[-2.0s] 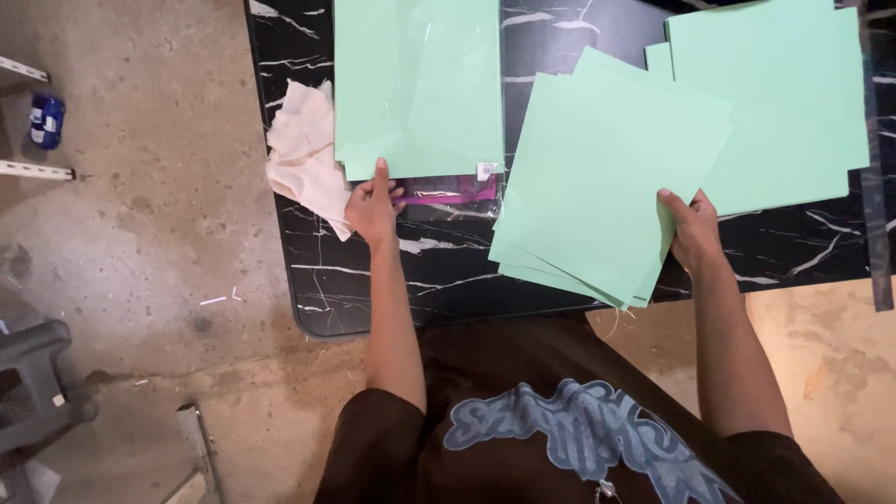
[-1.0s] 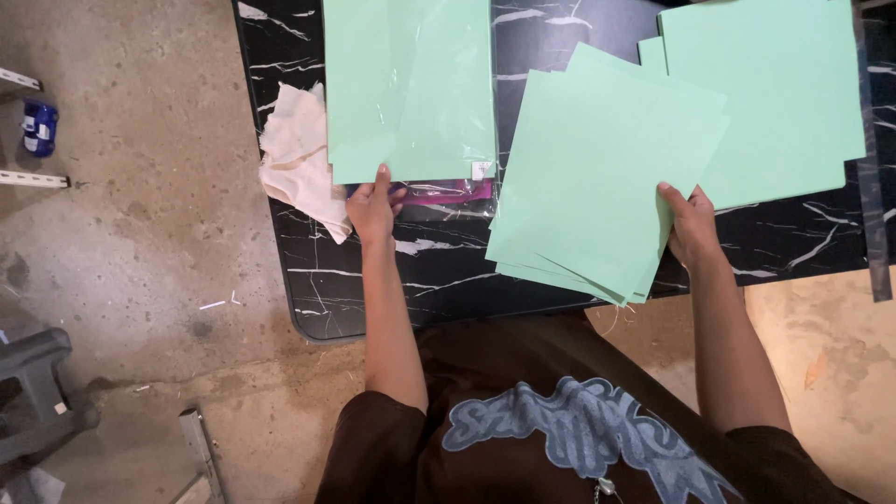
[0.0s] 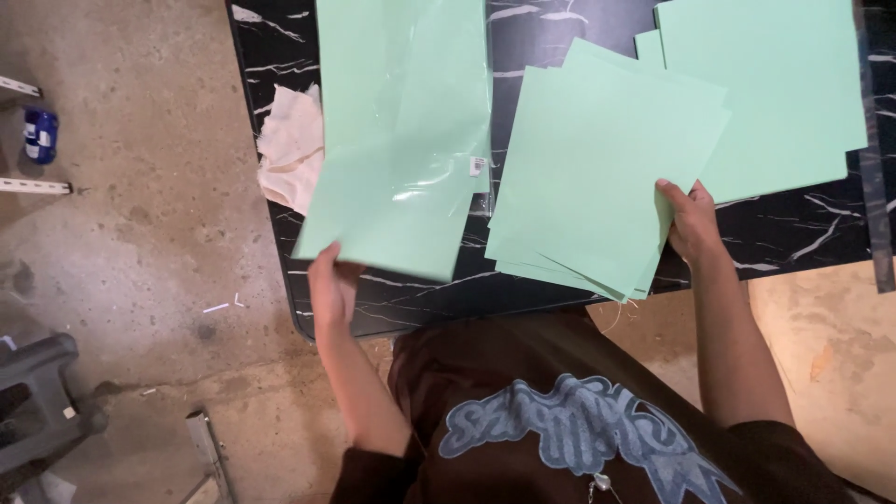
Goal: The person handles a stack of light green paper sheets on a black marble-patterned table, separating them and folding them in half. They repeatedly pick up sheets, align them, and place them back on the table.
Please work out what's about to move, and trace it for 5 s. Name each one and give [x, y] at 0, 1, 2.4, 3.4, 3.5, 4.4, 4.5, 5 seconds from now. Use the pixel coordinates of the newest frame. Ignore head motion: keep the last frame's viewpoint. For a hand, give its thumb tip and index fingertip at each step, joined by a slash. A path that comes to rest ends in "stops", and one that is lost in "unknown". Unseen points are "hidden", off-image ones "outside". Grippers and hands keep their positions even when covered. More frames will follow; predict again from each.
stack of light green paper sheets: [606, 172] [595, 202] [601, 169] stops
light green paper sheet: [395, 157] [635, 165] [600, 165] hidden hidden hidden hidden hidden
light green paper sheet: hidden hidden [400, 79] [404, 86] [403, 86] [403, 93] [404, 94] [403, 114]
left hand: [336, 244]/[348, 236] [578, 253]/[583, 247] [598, 292]/[589, 220] [377, 172]/[384, 169] [379, 175]/[383, 170] [382, 177]/[365, 173] [380, 178]/[359, 175] [376, 211]/[345, 185]
right hand: [659, 181]/[665, 174] [671, 183]/[669, 190] [695, 159]/[666, 171] [653, 179]/[660, 176] stops

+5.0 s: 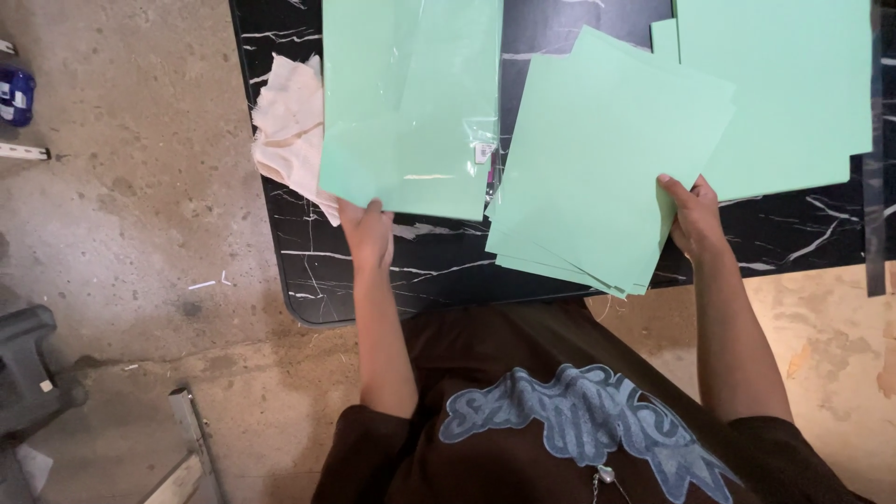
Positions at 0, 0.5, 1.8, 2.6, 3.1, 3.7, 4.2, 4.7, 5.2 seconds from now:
light green paper sheet: [409, 101] [293, 277] [610, 166] hidden hidden hidden hidden hidden hidden
light green paper sheet: hidden hidden [414, 61] [417, 58] [417, 64] [414, 106] [375, 220] [572, 153] [592, 176]
left hand: [378, 201]/[346, 172] [182, 345]/[161, 312] [565, 251]/[572, 224] [400, 158]/[411, 169] [398, 163]/[398, 158] [382, 208]/[376, 204] [304, 276]/[288, 260] [602, 256]/[619, 240] [516, 196]/[509, 182]
right hand: [661, 177]/[669, 175] [669, 178]/[674, 172] [669, 177]/[673, 176] [677, 178]/[674, 177] [675, 178]/[671, 177] [677, 178]/[673, 175] [677, 177]/[674, 174] [672, 176]/[672, 166] [680, 170]/[674, 168]

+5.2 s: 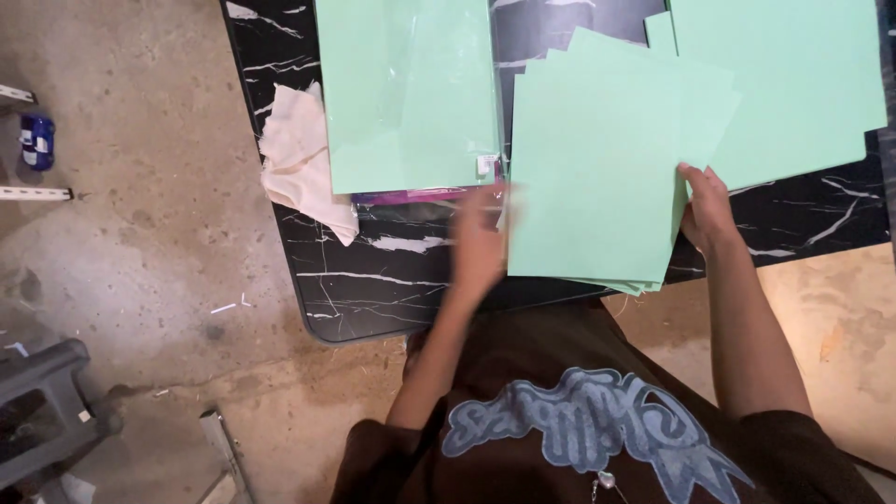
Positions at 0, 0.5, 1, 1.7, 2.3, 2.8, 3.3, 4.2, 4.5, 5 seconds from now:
light green paper sheet: [409, 84] [408, 86] [405, 145] [585, 145] [615, 161] hidden hidden hidden hidden hidden
light green paper sheet: hidden hidden hidden hidden [406, 61] [404, 64] [409, 68] [408, 78] [411, 77] [413, 159]
left hand: [518, 203]/[511, 188] [401, 177]/[405, 187] [352, 227]/[357, 219] [605, 264]/[622, 250] [578, 262]/[578, 255] [388, 164]/[386, 172] [388, 149]/[407, 166] [394, 171]/[402, 181] [396, 168]/[402, 169] [397, 258]/[394, 250]
right hand: [684, 164]/[678, 162] [681, 163]/[677, 164] [684, 164]/[681, 167] [686, 168]/[676, 163] [663, 172]/[671, 165] [690, 155]/[673, 162] stops

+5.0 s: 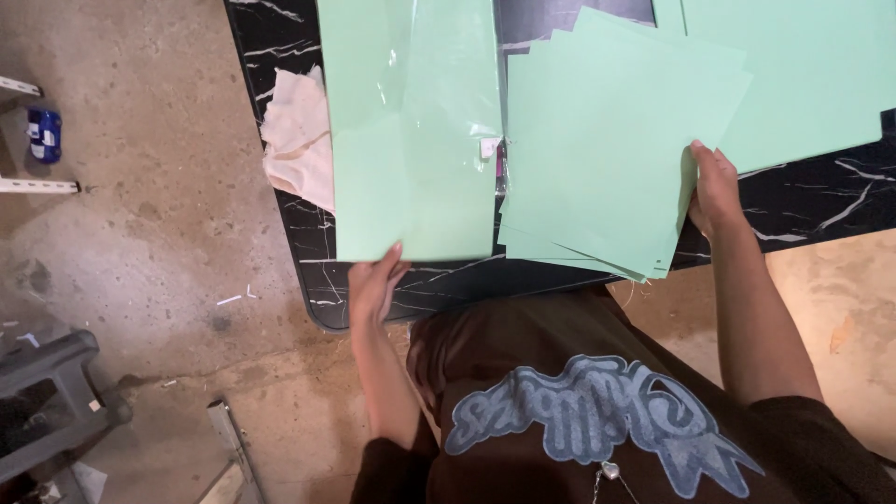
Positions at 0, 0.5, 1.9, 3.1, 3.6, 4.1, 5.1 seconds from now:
light green paper sheet: [414, 147] [192, 252] [619, 143] hidden hidden hidden hidden
light green paper sheet: hidden hidden [411, 50] [407, 54] [412, 57] [411, 156] [632, 132]
left hand: [399, 246]/[397, 239] [250, 342]/[229, 314] [564, 212]/[553, 165] [369, 151]/[385, 165] [375, 167]/[397, 180] [332, 238]/[354, 252] [654, 247]/[671, 211]
right hand: [696, 143]/[683, 146] [697, 142]/[686, 147] [684, 149]/[683, 145] [684, 147]/[681, 150] [682, 148]/[681, 149] [689, 147]/[685, 151] [665, 154]/[682, 139]

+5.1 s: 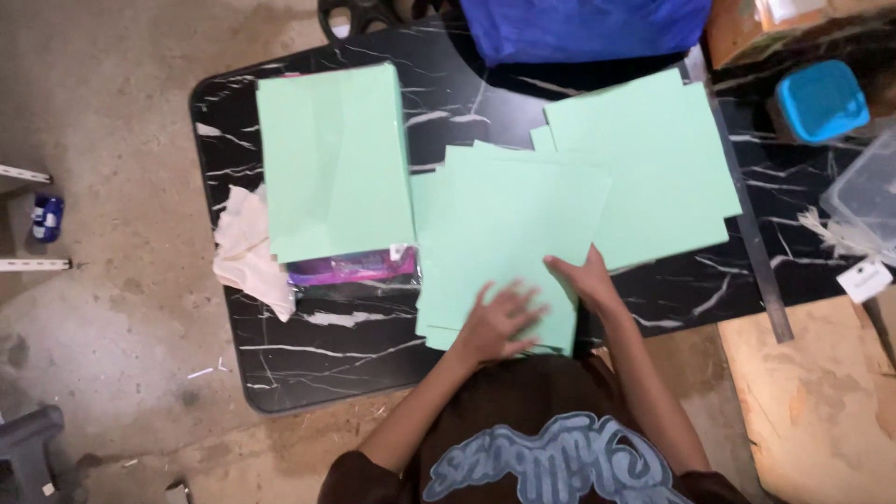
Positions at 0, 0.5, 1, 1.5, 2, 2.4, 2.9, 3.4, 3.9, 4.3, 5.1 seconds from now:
stack of light green paper sheets: [508, 245] [540, 177] [484, 200] [483, 219] [473, 234] [494, 200] [473, 247] [470, 199] [506, 202] [496, 192] [465, 241]
left hand: [538, 342]/[546, 310] [441, 207]/[433, 195] [399, 229]/[389, 217] [416, 228]/[366, 199] [406, 236]/[339, 211] [422, 225]/[411, 213] [388, 222]/[355, 215] [414, 232]/[392, 224] [442, 251]/[437, 244] [445, 260]/[441, 254] [371, 247]/[370, 207]
right hand: [545, 260]/[565, 246] [595, 231]/[604, 191] [520, 226]/[532, 199] [538, 221]/[548, 205] [536, 243]/[557, 201] [528, 218]/[540, 196] [563, 214]/[564, 204] [516, 227]/[524, 219] [503, 247]/[507, 237] [502, 249]/[506, 243] [514, 248]/[528, 207]

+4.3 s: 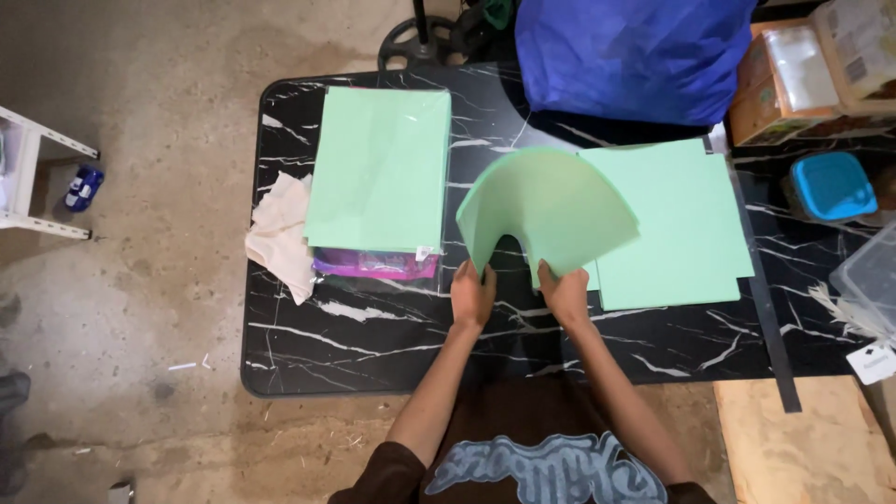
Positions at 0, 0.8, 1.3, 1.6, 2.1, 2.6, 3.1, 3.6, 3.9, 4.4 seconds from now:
stack of light green paper sheets: [543, 207] [524, 228] [550, 197] [561, 203] [539, 205] [553, 215] [544, 216] [561, 305] [553, 311] [558, 298]
left hand: [486, 264]/[483, 258] [448, 210]/[449, 180] [491, 210]/[485, 192] [491, 237]/[491, 214] [493, 244]/[494, 242] [489, 254]/[490, 252] [481, 285]/[483, 293] [494, 274]/[488, 268] [503, 248]/[490, 236] [518, 226]/[503, 217]
right hand: [541, 261]/[545, 256] [563, 247]/[581, 212] [558, 223]/[565, 218] [560, 222]/[564, 219] [551, 241]/[556, 241] [541, 262]/[547, 255] [578, 301]/[573, 283] [610, 382]/[598, 353] [595, 397]/[589, 373] [592, 390]/[587, 369]

